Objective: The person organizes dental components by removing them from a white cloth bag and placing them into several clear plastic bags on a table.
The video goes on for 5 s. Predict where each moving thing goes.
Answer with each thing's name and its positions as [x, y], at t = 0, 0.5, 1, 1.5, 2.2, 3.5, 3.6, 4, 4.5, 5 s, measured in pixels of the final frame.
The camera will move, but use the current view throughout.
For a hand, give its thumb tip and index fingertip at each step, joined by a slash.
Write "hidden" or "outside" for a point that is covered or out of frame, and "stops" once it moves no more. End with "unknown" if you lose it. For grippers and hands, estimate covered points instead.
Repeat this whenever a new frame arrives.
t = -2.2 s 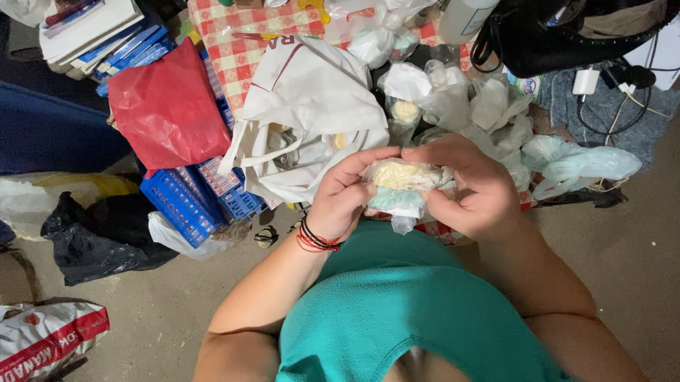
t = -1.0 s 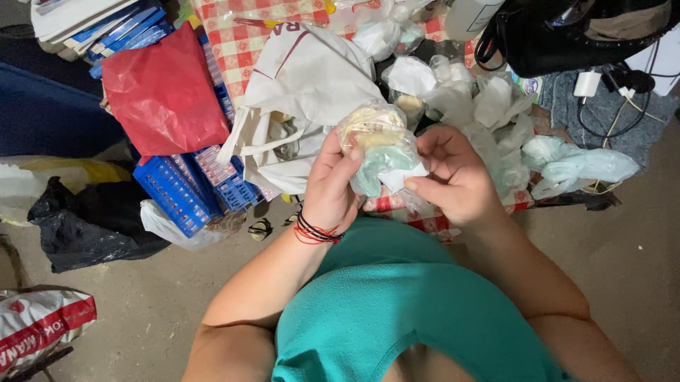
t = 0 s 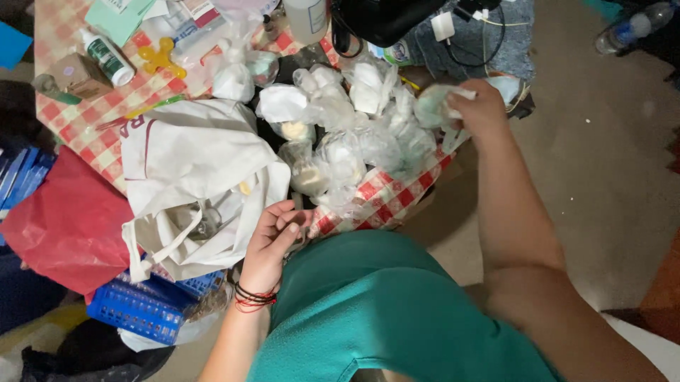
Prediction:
white cloth bag with maroon lettering: [197, 180] [197, 180] [181, 184] [210, 185] [208, 175] [152, 198] [152, 198] [152, 198] [172, 170] [136, 179]
dental cast in clear plastic with white paper: hidden hidden hidden hidden hidden [259, 189] [277, 184] [355, 178] [331, 157] [251, 142]
left hand: [296, 226]/[292, 204] [304, 231]/[302, 213] [164, 199]/[126, 163] [181, 205]/[159, 179] [215, 233]/[186, 191] [280, 215]/[257, 185] [287, 223]/[241, 178] [334, 223]/[344, 199] [235, 192]/[233, 179] [214, 214]/[210, 197]
right hand: [448, 95]/[459, 86] [439, 91]/[434, 69] [201, 168]/[180, 150] [261, 163]/[233, 158] [255, 183]/[253, 171] [302, 171]/[322, 186] [312, 164]/[309, 173] [375, 148]/[353, 155] [336, 136]/[331, 146] [230, 136]/[248, 119]

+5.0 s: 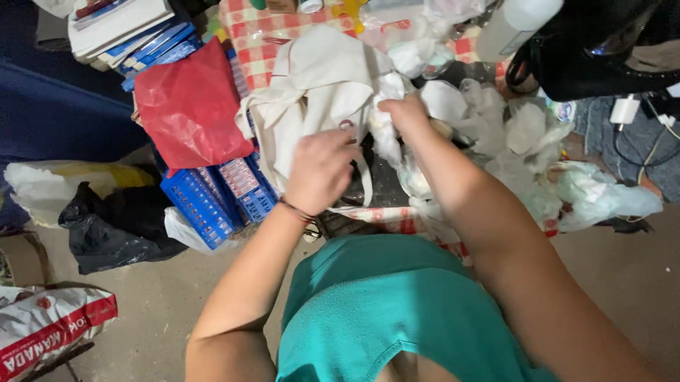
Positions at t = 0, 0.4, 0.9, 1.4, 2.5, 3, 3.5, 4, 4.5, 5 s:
white cloth bag with maroon lettering: [313, 101] [319, 114] [308, 98] [299, 112] [327, 108] [322, 118] [308, 112] [301, 92] [305, 102] [293, 106]
dental cast in clear plastic with white paper: [389, 119] [396, 120] [396, 115] [392, 122] hidden [391, 105] stops
dental cast in clear plastic with white paper: hidden hidden hidden hidden hidden hidden hidden hidden [311, 95] [325, 114]
left hand: [352, 166]/[360, 150] [298, 125]/[257, 105] [218, 84]/[217, 77] [238, 101]/[234, 83] [300, 112]/[292, 90] [311, 179]/[291, 183] [293, 142]/[288, 107] [296, 126]/[284, 79] [288, 112]/[282, 77] [274, 93]/[296, 96]
right hand: [376, 104]/[394, 97] [390, 110]/[404, 109] [393, 103]/[411, 99] [390, 114]/[415, 100] [342, 130]/[346, 121] [347, 134]/[345, 129] [326, 78]/[326, 102] [290, 66]/[293, 81] [300, 76]/[311, 80] [352, 94]/[347, 98]

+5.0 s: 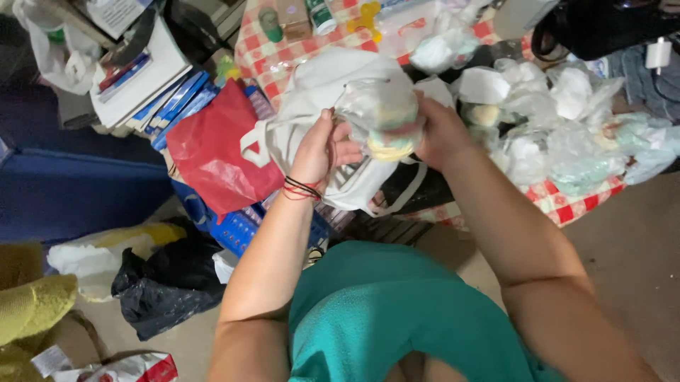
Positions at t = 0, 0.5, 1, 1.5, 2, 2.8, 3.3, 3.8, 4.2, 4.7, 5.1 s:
white cloth bag with maroon lettering: [329, 122] [329, 122] [329, 122] [337, 119] [365, 122] [344, 117] [334, 122] [339, 110] [333, 104] [326, 111] [322, 112]
dental cast in clear plastic with white paper: [382, 122] [443, 173] [435, 168] [431, 175] stops
dental cast in clear plastic with white paper: hidden hidden hidden hidden hidden hidden [367, 101] [473, 90] [547, 95] [472, 116] [381, 160]
left hand: [327, 114]/[340, 112] [427, 168]/[419, 150] [412, 178]/[396, 143] [336, 140]/[340, 134] [324, 110]/[329, 93] [333, 107]/[331, 70] [319, 109]/[319, 85] [375, 141]/[389, 120] [418, 163]/[411, 155] [332, 124]/[341, 94] [328, 124]/[336, 102]
right hand: [409, 95]/[403, 101] [467, 181]/[462, 155] [426, 185]/[452, 162] [356, 154]/[346, 159] [369, 102]/[371, 99] [355, 116]/[356, 90] [368, 127]/[373, 85] [495, 62]/[454, 74] [608, 75]/[542, 64] [460, 120]/[457, 113] [373, 149]/[377, 131]

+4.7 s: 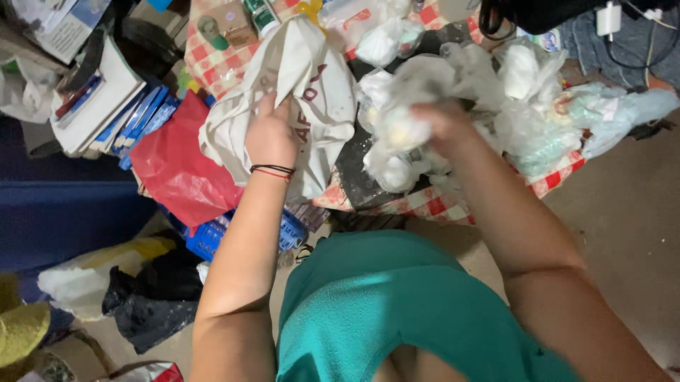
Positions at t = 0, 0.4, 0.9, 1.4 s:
white cloth bag with maroon lettering: [285, 111] [280, 114] [278, 107] [312, 103]
dental cast in clear plastic with white paper: [412, 106] [336, 157] [339, 146] hidden
left hand: [285, 126]/[290, 95] [280, 126]/[285, 104] [305, 137]/[312, 113] [329, 157]/[321, 146]
right hand: [411, 109]/[411, 101] [334, 145]/[339, 127] [370, 129]/[374, 116] [325, 108]/[334, 102]

